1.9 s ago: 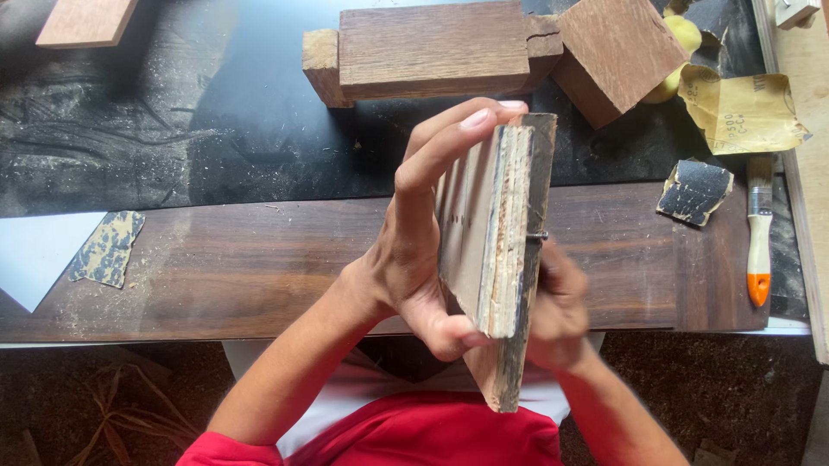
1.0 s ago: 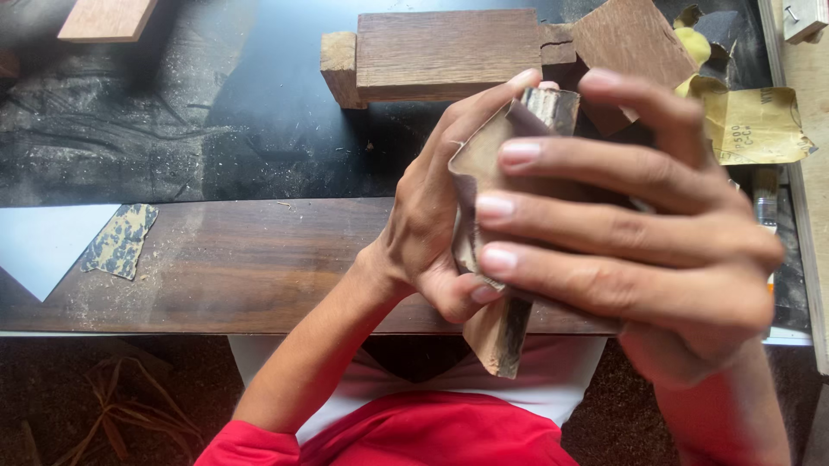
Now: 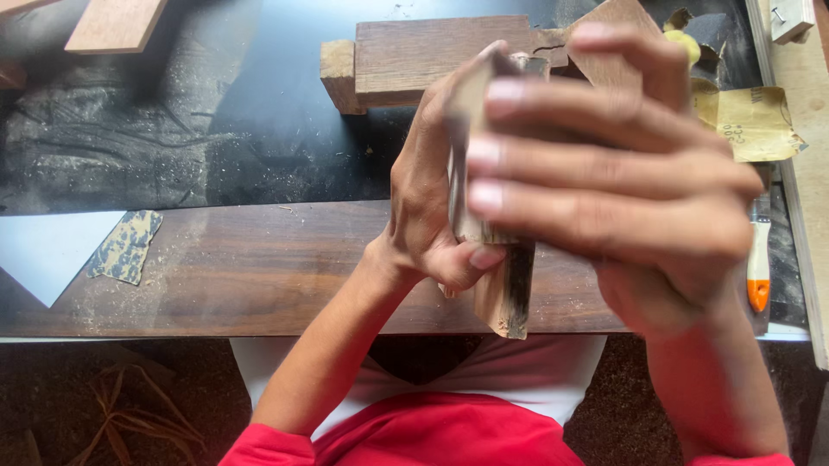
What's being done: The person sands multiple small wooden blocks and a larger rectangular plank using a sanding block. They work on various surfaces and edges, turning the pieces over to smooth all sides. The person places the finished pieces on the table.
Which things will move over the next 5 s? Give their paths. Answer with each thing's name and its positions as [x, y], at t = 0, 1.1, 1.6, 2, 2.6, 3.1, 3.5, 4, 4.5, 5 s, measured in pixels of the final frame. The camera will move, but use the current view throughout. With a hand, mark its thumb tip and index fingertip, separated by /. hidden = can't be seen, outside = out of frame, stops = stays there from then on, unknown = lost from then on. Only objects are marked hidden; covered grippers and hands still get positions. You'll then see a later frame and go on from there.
light plywood panel with nailed cross strips: [495, 201] [501, 191] [499, 185] [501, 197] [502, 180] [499, 181] [494, 201] [503, 190] [499, 187] [499, 194]
folded brown sandpaper: [499, 142] [514, 100] [514, 91] [522, 120] [529, 87] [520, 91] [504, 151] [527, 106] [531, 94] [533, 104]
left hand: [496, 257]/[479, 80] [523, 261]/[479, 58] [517, 228]/[478, 58] [521, 239]/[484, 59] [517, 225]/[486, 58] [517, 231]/[487, 65] [512, 225]/[486, 65] [518, 231]/[482, 69] [512, 241]/[479, 67] [510, 243]/[473, 61]
right hand: [513, 224]/[471, 210] [547, 184]/[487, 169] [552, 169]/[487, 157] [559, 174]/[491, 166] [567, 161]/[496, 124] [560, 162]/[486, 133] [558, 210]/[461, 196] [562, 165]/[482, 143] [577, 172]/[509, 140] [590, 162]/[502, 152]

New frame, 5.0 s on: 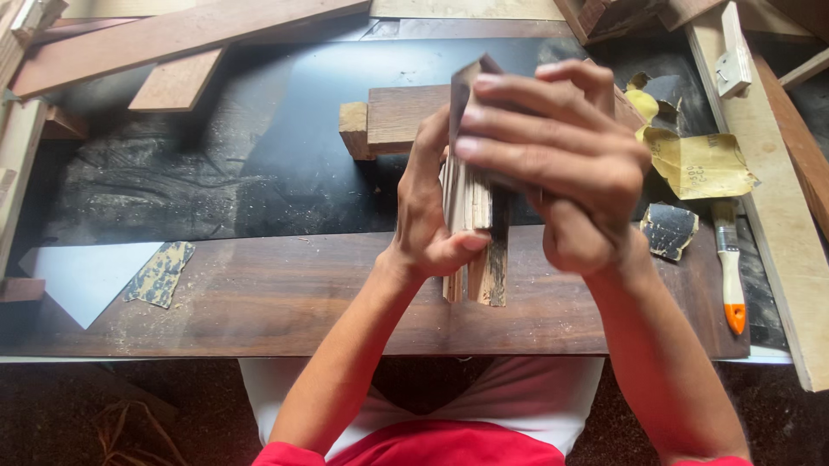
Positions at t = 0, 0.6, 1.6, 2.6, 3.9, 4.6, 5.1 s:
light plywood panel with nailed cross strips: [474, 201] [475, 209] [470, 202] [470, 207] [480, 196] [493, 225] [474, 233]
folded brown sandpaper: [486, 123] [482, 148] [464, 175] [475, 143] [471, 170] [594, 180] [517, 207]
left hand: [483, 235]/[451, 106] [484, 239]/[454, 107] [467, 224]/[446, 106] [472, 236]/[451, 107] [489, 232]/[456, 119] [440, 259]/[435, 158] [435, 273]/[420, 178]
right hand: [528, 161]/[469, 158] [513, 184]/[460, 178] [506, 220]/[455, 209] [516, 191]/[451, 171] [510, 246]/[455, 208] [628, 217]/[593, 180] [522, 237]/[499, 209]

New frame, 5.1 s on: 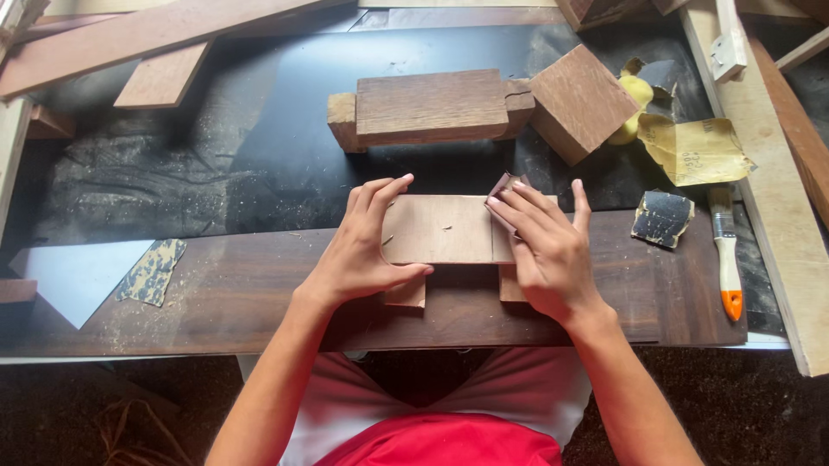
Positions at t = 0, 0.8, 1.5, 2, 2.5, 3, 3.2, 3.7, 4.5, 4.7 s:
folded brown sandpaper: [512, 202] [438, 217] [415, 238] [424, 238] [427, 245] [429, 239] [432, 236] [437, 227] [443, 234] [433, 219]
left hand: [427, 271]/[409, 174] [415, 271]/[399, 173] [405, 274]/[395, 175] [408, 271]/[394, 178] [411, 277]/[399, 186] stops
right hand: [517, 233]/[492, 204] [439, 255]/[418, 215] [426, 290]/[398, 257] [431, 286]/[406, 253] [432, 290]/[409, 255] [437, 284]/[413, 252] [436, 275]/[412, 244] [447, 268]/[422, 236] [450, 275]/[423, 246] [438, 264]/[416, 229]

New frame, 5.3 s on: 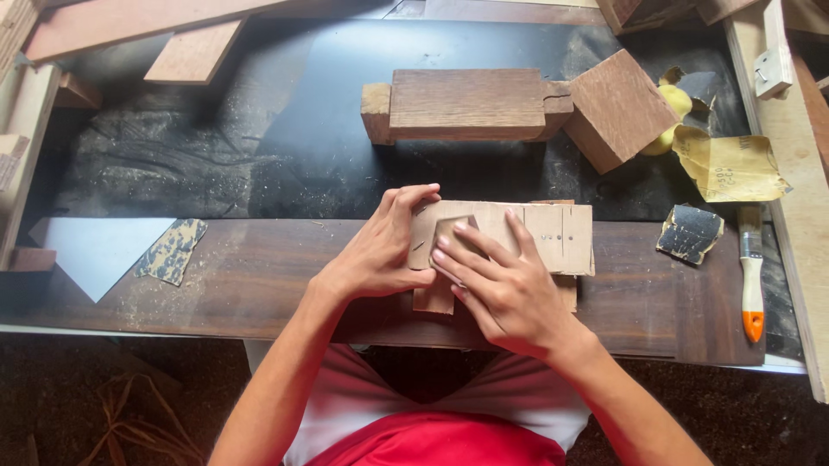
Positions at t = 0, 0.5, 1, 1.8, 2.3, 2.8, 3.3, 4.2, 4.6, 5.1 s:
light plywood panel with nailed cross strips: [500, 238] [497, 239] [497, 238] [500, 238] [488, 234] [484, 238] [481, 236] [495, 234] stops
folded brown sandpaper: [455, 241] [459, 243] [453, 238] [498, 258] [551, 198] [545, 201] [545, 199] [417, 245] stops
left hand: [435, 271]/[432, 184] [435, 270]/[428, 178] [433, 273]/[423, 179] [443, 276]/[431, 180] [444, 329]/[480, 323] [485, 291]/[452, 204] [507, 358]/[508, 267] [422, 275]/[400, 168] stops
right hand: [456, 283]/[434, 251] [462, 287]/[442, 256] [454, 285]/[436, 251] [502, 297]/[485, 267] [555, 238]/[546, 210] [551, 240]/[542, 211] [547, 235]/[539, 209] [426, 287]/[401, 253] [430, 276]/[399, 249] [425, 282]/[397, 255]

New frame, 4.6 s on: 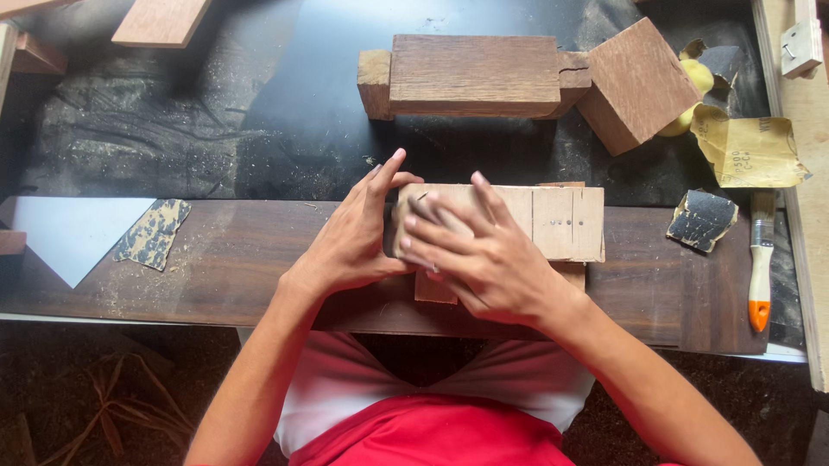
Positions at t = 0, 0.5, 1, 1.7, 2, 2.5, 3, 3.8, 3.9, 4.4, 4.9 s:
folded brown sandpaper: [420, 227] [421, 228] [437, 188] [459, 182] [526, 182] [584, 195] [593, 195] [488, 255] [496, 254] [647, 173] [609, 202]
right hand: [431, 267]/[398, 239] [426, 274]/[397, 245] [439, 227]/[426, 189] [460, 223]/[452, 184] [527, 214]/[511, 182] [585, 236]/[578, 205] [588, 234]/[580, 201] [489, 300]/[481, 266] [514, 299]/[497, 266] [638, 200]/[645, 161] [539, 288]/[585, 192]

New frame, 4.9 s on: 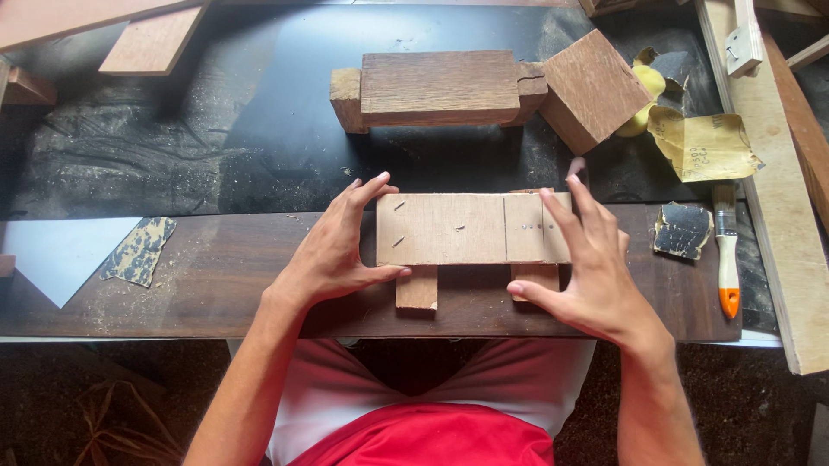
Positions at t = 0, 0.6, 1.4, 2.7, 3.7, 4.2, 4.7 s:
light plywood panel with nailed cross strips: [474, 229] [477, 226] [477, 226] [477, 226] [477, 226] [464, 222] [413, 143]
long dark wooden block with end pieces: [439, 89] [439, 89] [447, 81] [445, 28] [448, 39] stops
left hand: [409, 277]/[386, 171] [356, 149]/[322, 54] [346, 109]/[346, 60] [354, 65]/[350, 12] [405, 273]/[401, 151] [410, 265]/[410, 167] [362, 191]/[354, 94]
right hand: [518, 288]/[556, 193] [527, 144]/[560, 54] [540, 111]/[539, 61] [535, 55]/[536, 5] [502, 268]/[490, 175] [496, 264]/[477, 183] [450, 185]/[427, 116]

